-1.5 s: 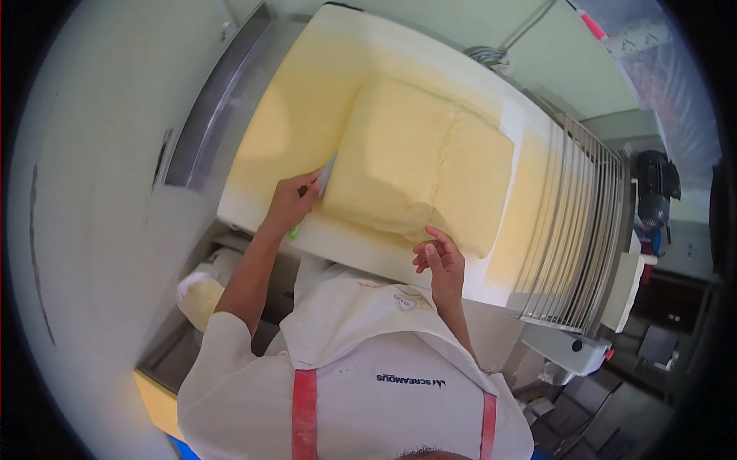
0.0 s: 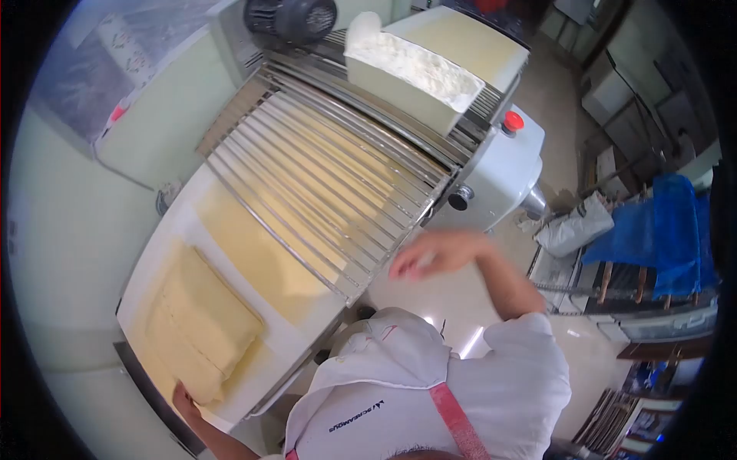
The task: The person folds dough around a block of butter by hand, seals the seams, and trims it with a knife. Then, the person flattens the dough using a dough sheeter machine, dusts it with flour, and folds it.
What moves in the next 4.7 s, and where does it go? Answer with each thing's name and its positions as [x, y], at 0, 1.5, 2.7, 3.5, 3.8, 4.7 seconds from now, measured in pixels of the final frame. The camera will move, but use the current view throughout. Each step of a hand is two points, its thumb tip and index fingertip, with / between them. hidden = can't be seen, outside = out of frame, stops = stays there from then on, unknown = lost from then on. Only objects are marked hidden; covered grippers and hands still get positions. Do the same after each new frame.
yellow slab of folded dough: [203, 325] [203, 325] [203, 325] [198, 331] [214, 325] [213, 288]
left hand: [179, 383]/[182, 382] [202, 403]/[188, 399] [167, 351]/[150, 343] [144, 333]/[146, 331] [140, 311]/[143, 305] [153, 266]/[158, 271]
right hand: [412, 270]/[397, 264] [237, 266]/[234, 265] [329, 263]/[328, 258] [174, 265]/[183, 262] [228, 275]/[228, 285] [191, 213]/[199, 208]

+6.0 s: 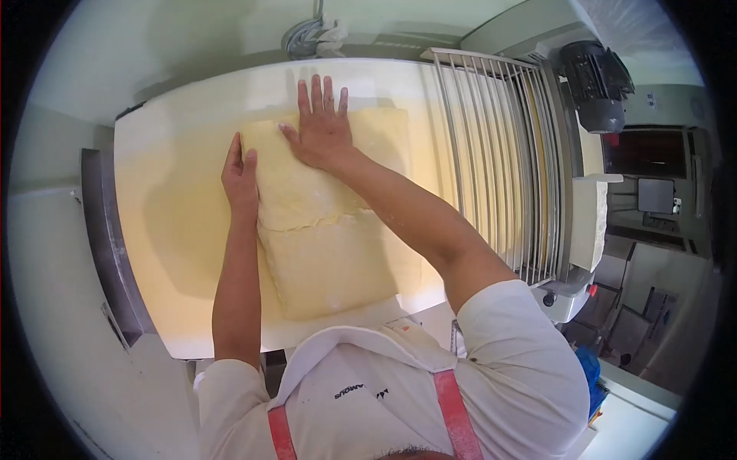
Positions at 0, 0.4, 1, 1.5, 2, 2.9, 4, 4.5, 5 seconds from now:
yellow slab of folded dough: [328, 216] [333, 211] [341, 215] [349, 227] [341, 226] [336, 225] [338, 215] [345, 208] [346, 210]
left hand: [252, 150]/[240, 135] [254, 151]/[242, 135] [250, 243]/[238, 227] [317, 292]/[298, 275] [315, 301]/[297, 279] [307, 319]/[295, 295] [365, 213]/[358, 177] [405, 199]/[402, 163] [413, 220]/[407, 187]
right hand: [290, 119]/[316, 75] [327, 112]/[358, 76] [405, 176]/[434, 147] [406, 263]/[410, 241] [360, 262]/[375, 221] [282, 289]/[286, 246] [305, 197]/[321, 145] [352, 173]/[371, 129] [373, 211]/[385, 166]

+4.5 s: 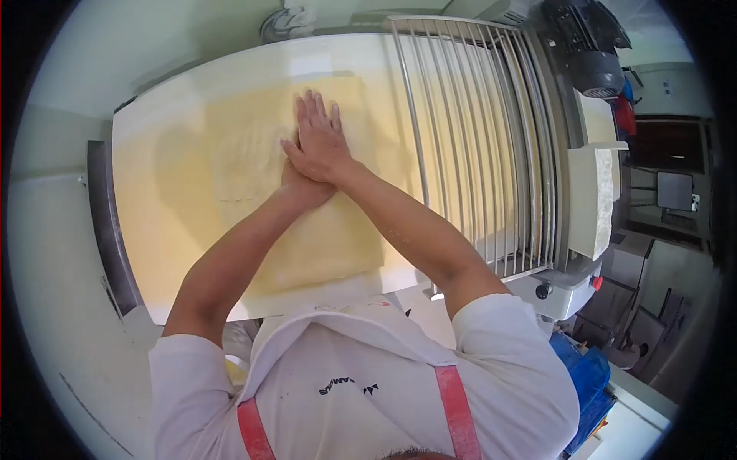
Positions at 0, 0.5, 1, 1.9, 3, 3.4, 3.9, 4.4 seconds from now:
yellow slab of folded dough: [297, 178] [298, 180] [294, 183] [297, 183] [314, 193] stops
left hand: [349, 164]/[345, 127] [364, 188]/[355, 154] [329, 207]/[317, 175] [263, 207]/[249, 177] [388, 238]/[374, 213] [428, 338]/[412, 340] [546, 306]/[535, 301] [558, 316]/[557, 309]
right hand: [288, 139]/[309, 96] [309, 176]/[323, 130] [266, 194]/[270, 148] [202, 199]/[206, 155] [601, 245]/[592, 246] [602, 247]/[592, 239] [600, 254]/[590, 249] [600, 278]/[605, 270]

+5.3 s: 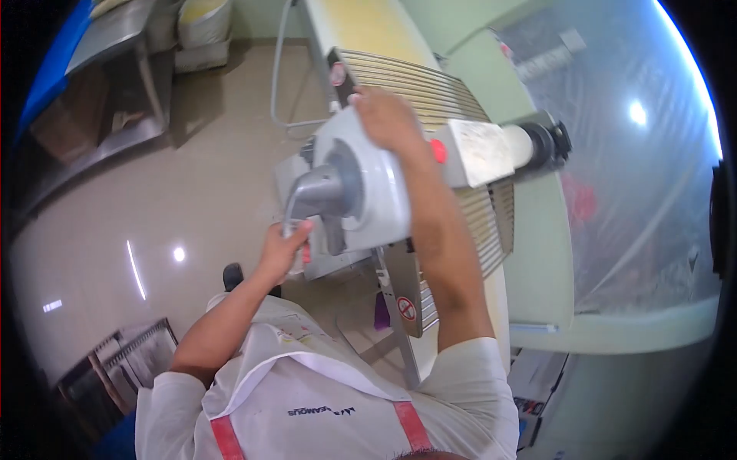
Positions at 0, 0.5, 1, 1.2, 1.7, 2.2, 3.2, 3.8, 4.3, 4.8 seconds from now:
left hand: [309, 222]/[306, 239] [310, 220]/[306, 241] [303, 219]/[303, 221] [309, 215]/[305, 218] [309, 208]/[299, 223] [305, 217]/[298, 225] [313, 206]/[303, 206] [307, 201]/[299, 199] stops
right hand: [356, 102]/[360, 94] [357, 99]/[365, 103] [350, 81]/[361, 83] [351, 117]/[362, 93] [426, 227]/[440, 200] [437, 219]/[433, 207] [400, 203]/[416, 175] [412, 212]/[444, 185] [412, 199]/[454, 168] [412, 198]/[456, 167]

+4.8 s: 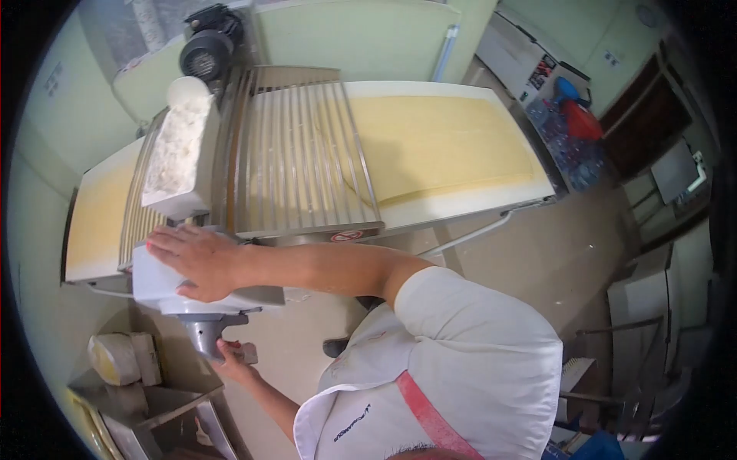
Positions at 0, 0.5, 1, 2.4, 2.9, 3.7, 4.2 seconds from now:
yellow slab of folded dough: [424, 147] [424, 147] [431, 171] [439, 168] [432, 168] [449, 173] [448, 166]
grey metal sheeter thickness lever: [210, 340] [234, 333] hidden hidden hidden hidden hidden
left hand: [217, 339]/[224, 342] [225, 344]/[210, 341] [396, 134]/[378, 123] [411, 90]/[403, 86] [364, 105]/[358, 103] [374, 128]/[362, 135] [383, 135]/[372, 133]
right hand: [183, 291]/[155, 244] [292, 233]/[272, 210] [525, 130]/[528, 130] [529, 134]/[525, 142] [517, 115]/[516, 122] [539, 149]/[535, 158] [538, 157]/[541, 163]

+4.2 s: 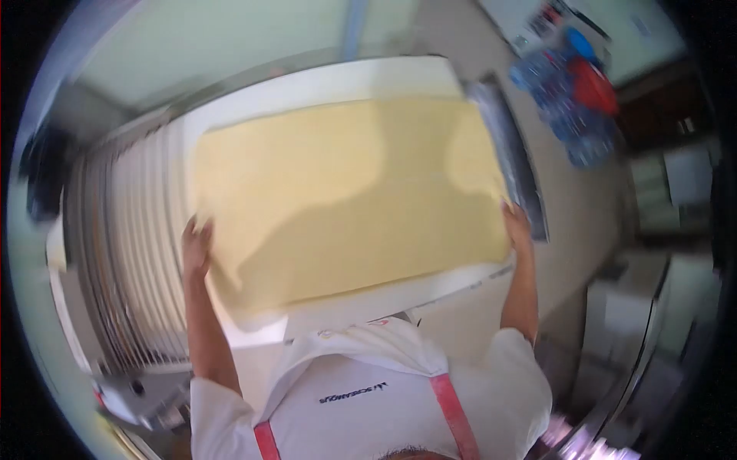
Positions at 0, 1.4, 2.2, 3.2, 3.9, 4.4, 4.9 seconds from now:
yellow slab of folded dough: [351, 201] hidden hidden [195, 249] [73, 268] stops
left hand: [210, 226]/[204, 215] [159, 418]/[162, 411] [159, 416]/[161, 413] [151, 421]/[153, 411] [153, 426]/[151, 417] [151, 425]/[156, 415] [150, 415]/[155, 408]
right hand: [503, 203]/[509, 203] [107, 397]/[102, 381] [103, 388]/[98, 371] [263, 155]/[287, 143] [183, 197]/[177, 165] [202, 299]/[184, 286] [123, 384]/[121, 375]

